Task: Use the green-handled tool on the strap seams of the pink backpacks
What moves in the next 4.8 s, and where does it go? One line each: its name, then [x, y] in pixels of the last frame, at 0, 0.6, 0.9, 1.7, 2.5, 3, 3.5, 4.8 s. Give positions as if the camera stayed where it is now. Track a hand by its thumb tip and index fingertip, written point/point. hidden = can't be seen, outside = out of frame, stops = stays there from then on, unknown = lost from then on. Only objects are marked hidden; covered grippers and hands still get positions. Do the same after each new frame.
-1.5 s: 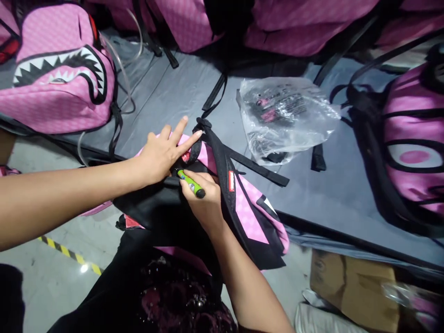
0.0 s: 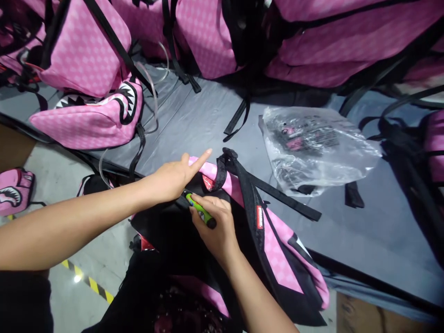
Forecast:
green-handled tool: [200, 210] [205, 211] [200, 209] [200, 206] [301, 191] [296, 206] [196, 198] [187, 189]
pink shark backpack: [225, 239] [225, 240] [221, 239] [209, 228] [222, 243] [207, 249] [202, 251] [201, 251]
left hand: [181, 179]/[209, 152] [183, 181]/[209, 152] [183, 181]/[209, 152] [181, 181]/[205, 151] [183, 185]/[208, 151] [189, 187]/[207, 148] [174, 202]/[169, 177] [171, 198]/[167, 178]
right hand: [195, 206]/[190, 196] [194, 207]/[189, 197] [195, 207]/[191, 197] [191, 210]/[187, 202] [307, 190]/[300, 191] [264, 198]/[258, 193] [199, 201]/[193, 201] [179, 194]/[170, 190]

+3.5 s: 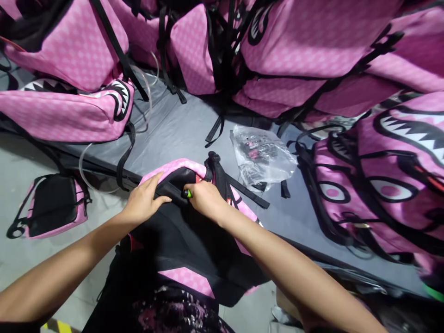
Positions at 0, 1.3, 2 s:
green-handled tool: [188, 192] [181, 184] [176, 182]
pink shark backpack: [194, 236] [193, 237] [193, 221]
right hand: [191, 195]/[184, 195] [174, 189]/[165, 185] [173, 185]/[174, 189]

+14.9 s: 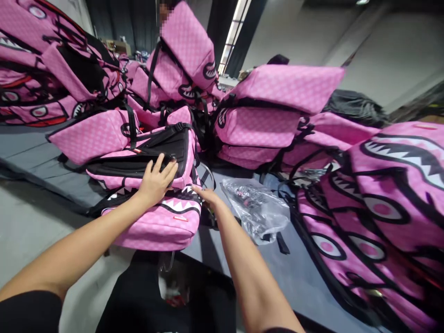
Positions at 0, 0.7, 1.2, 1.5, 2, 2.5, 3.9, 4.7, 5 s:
green-handled tool: hidden outside hidden hidden hidden hidden [270, 277] [266, 275] [267, 273]
pink shark backpack: [146, 157] [118, 151] stops
pink shark backpack: [156, 220] [292, 303] [275, 260] [154, 244] [194, 252] [200, 249] [199, 219] stops
left hand: [171, 186]/[179, 166] [178, 181]/[175, 174] unknown
right hand: [195, 183]/[199, 190] outside/[436, 326] outside [349, 269]/[315, 227] [225, 264]/[211, 246] [252, 272]/[254, 253] [255, 260]/[254, 263] [249, 257]/[246, 260] [250, 256]/[247, 260]

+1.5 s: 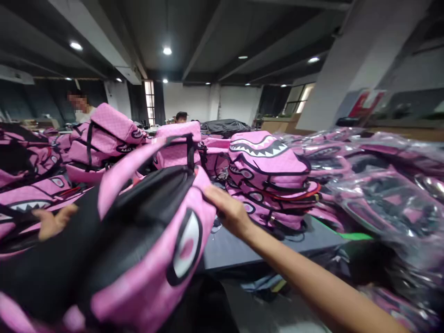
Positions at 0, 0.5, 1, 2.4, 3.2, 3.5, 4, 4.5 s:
pink shark backpack: [125, 254] [170, 266] [175, 262] [166, 237] [166, 233] [167, 234] [169, 236] [177, 252]
right hand: [217, 205]/[202, 195] [187, 252]/[176, 248] [218, 255]/[215, 242] [211, 242]/[212, 245] [207, 242]/[207, 247] stops

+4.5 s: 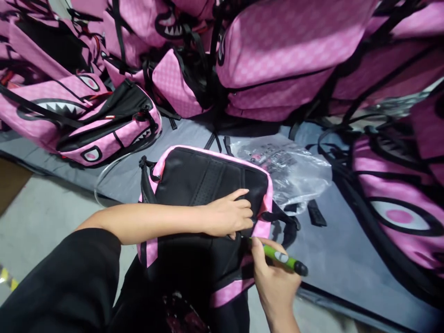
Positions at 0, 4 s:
green-handled tool: [279, 257] [245, 184]
pink shark backpack: [205, 217] [152, 195]
pink shark backpack: [49, 109] [54, 125]
left hand: [238, 237]/[244, 226] [85, 124]/[83, 118]
right hand: [254, 239]/[254, 241] [240, 188]/[236, 171]

